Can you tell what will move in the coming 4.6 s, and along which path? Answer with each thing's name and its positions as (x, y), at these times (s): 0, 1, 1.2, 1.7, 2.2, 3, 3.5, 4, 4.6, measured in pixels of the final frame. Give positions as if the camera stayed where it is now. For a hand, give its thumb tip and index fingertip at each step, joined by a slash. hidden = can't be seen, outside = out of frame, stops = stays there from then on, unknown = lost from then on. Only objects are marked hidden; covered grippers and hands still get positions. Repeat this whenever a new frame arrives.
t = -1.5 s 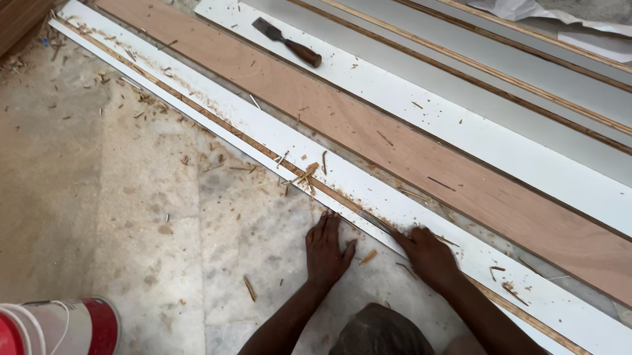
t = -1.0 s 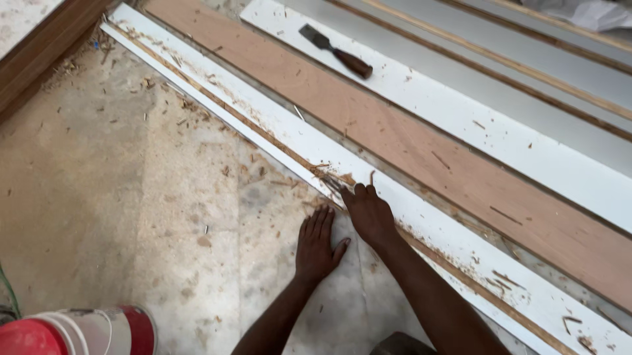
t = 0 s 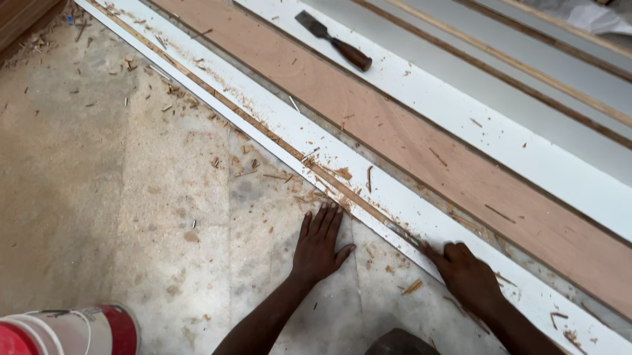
narrow chisel with pale wooden handle and green band: (423, 247) (345, 184) (417, 239) (358, 194) outside outside outside outside outside
left hand: (353, 243)/(337, 208) (355, 246)/(341, 213) (359, 247)/(346, 211) (351, 241)/(337, 207) (341, 218)/(328, 195) outside outside outside outside
right hand: (437, 261)/(416, 238) (357, 200)/(346, 187) (445, 262)/(418, 235) (373, 208)/(361, 193) outside outside outside outside outside

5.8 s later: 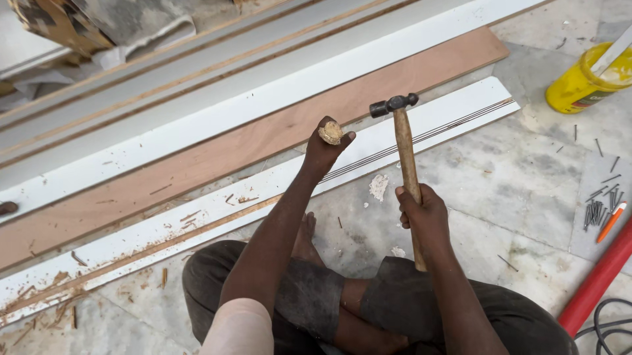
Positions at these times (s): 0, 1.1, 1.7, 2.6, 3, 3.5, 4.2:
narrow chisel with pale wooden handle and green band: (327, 141) (310, 148) (325, 148) (332, 146) (332, 144) (329, 144) (338, 143)
ball-peen hammer with wooden handle: (409, 177) (397, 179) (402, 181) (399, 183) (396, 183) (393, 184) (384, 184)
left hand: (356, 133)/(339, 133) (330, 141)/(316, 137) (337, 158)/(339, 143) (357, 148)/(350, 149) (358, 147)/(349, 150) (356, 147)/(346, 149) (361, 151)/(355, 144)
right hand: (398, 189)/(400, 196) (388, 188)/(390, 198) (393, 187)/(394, 198) (390, 189)/(390, 198) (387, 190)/(388, 199) (386, 191)/(386, 200) (387, 212)/(403, 204)

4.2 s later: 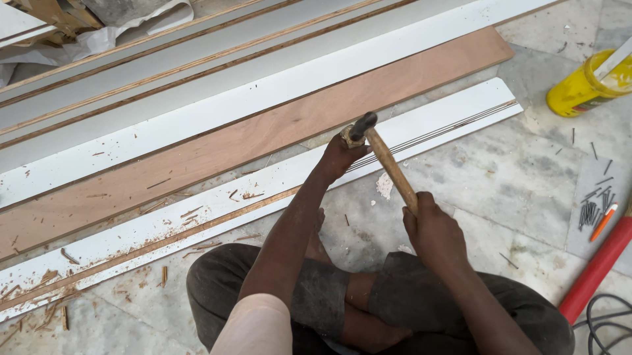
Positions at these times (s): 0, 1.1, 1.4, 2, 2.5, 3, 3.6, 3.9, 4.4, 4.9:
narrow chisel with pale wooden handle and green band: (347, 142) (356, 142) (357, 143) (370, 147) (364, 150) (332, 140) (341, 141) (348, 143) (363, 144) (368, 151)
ball-peen hammer with wooden handle: (400, 182) (432, 175) (510, 142) (443, 186) (417, 207) (435, 192) (430, 185) (442, 170) (442, 185) (421, 202)
left hand: (371, 150)/(363, 143) (376, 148)/(369, 136) (378, 149)/(370, 142) (385, 158)/(378, 145) (377, 163)/(367, 148) (350, 146)/(341, 148) (362, 144)/(356, 146) (367, 147)/(361, 144) (378, 153)/(372, 148) (380, 160)/(374, 152)
right hand: (403, 210)/(418, 203) (422, 192)/(430, 192) (481, 178)/(488, 178) (433, 202)/(436, 204) (410, 214)/(415, 218) (421, 198)/(423, 204) (417, 197)/(419, 202) (425, 192)/(429, 192) (422, 199)/(428, 203) (417, 206)/(422, 212)

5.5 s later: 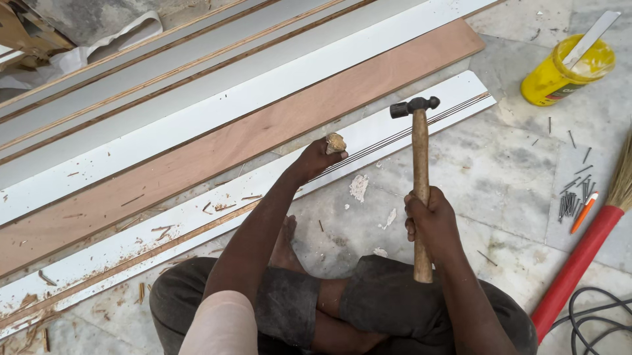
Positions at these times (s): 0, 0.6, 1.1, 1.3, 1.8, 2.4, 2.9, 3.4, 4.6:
narrow chisel with pale wooden handle and green band: (332, 149) (335, 146) (338, 146) (338, 150) (341, 151) (338, 153) (337, 152) (336, 156) (300, 170)
ball-peen hammer with wooden handle: (421, 185) (407, 188) (390, 201) (418, 176) (419, 185) (390, 198) (419, 179) (385, 209) (379, 199)
left hand: (347, 155)/(341, 150) (349, 155)/(347, 147) (351, 157)/(348, 153) (350, 160)/(348, 154) (352, 162)/(349, 158) (349, 164)/(347, 158) (348, 163)/(345, 160) (347, 166)/(343, 161) (309, 178)/(306, 164)
right hand: (407, 196)/(411, 200) (395, 200)/(403, 201) (379, 214)/(387, 218) (402, 195)/(405, 197) (399, 202)/(406, 204) (383, 210)/(387, 216) (400, 198)/(406, 202) (383, 214)/(390, 214) (372, 212)/(377, 217)

